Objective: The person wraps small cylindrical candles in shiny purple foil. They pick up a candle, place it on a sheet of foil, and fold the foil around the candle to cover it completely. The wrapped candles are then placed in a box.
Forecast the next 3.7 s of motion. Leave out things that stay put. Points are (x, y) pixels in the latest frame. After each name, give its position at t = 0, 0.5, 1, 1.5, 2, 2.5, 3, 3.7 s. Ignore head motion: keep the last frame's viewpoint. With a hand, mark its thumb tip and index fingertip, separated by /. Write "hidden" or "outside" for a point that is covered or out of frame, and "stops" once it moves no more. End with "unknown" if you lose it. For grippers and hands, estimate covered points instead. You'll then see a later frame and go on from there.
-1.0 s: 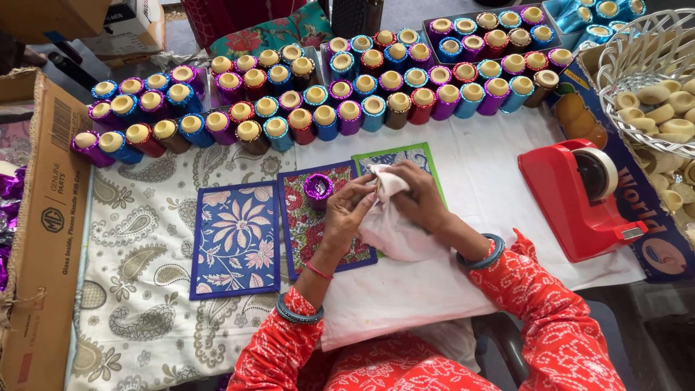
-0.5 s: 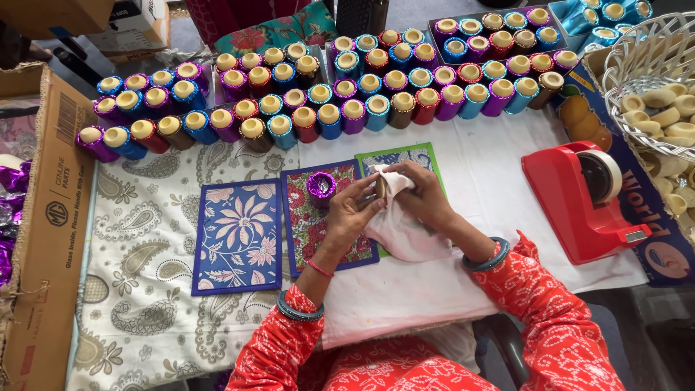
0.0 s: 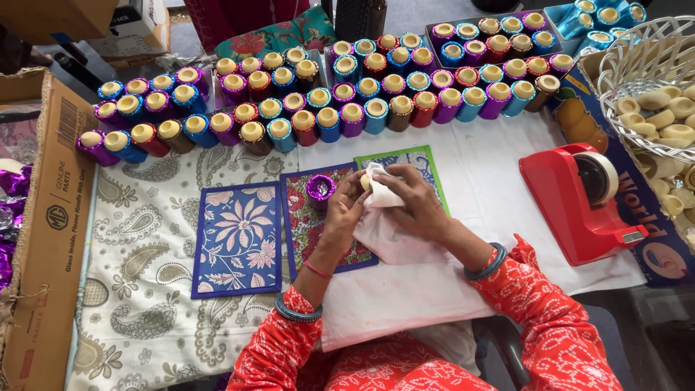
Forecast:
white cloth: (393, 220) (389, 228) (395, 222) (392, 224) (390, 232) (387, 234) (399, 221) (493, 177)
left hand: (369, 192)/(368, 171) (362, 187)/(361, 169) (377, 198)/(377, 182) (363, 189)/(364, 197) (370, 194)/(364, 194) (366, 190)/(364, 168) (370, 191)/(369, 174) (292, 171)/(289, 158)
right hand: (392, 203)/(381, 174) (393, 205)/(384, 186) (394, 198)/(385, 177) (391, 197)/(381, 171) (386, 211)/(371, 183) (389, 214)/(371, 189) (403, 189)/(399, 168) (382, 194)/(376, 165)

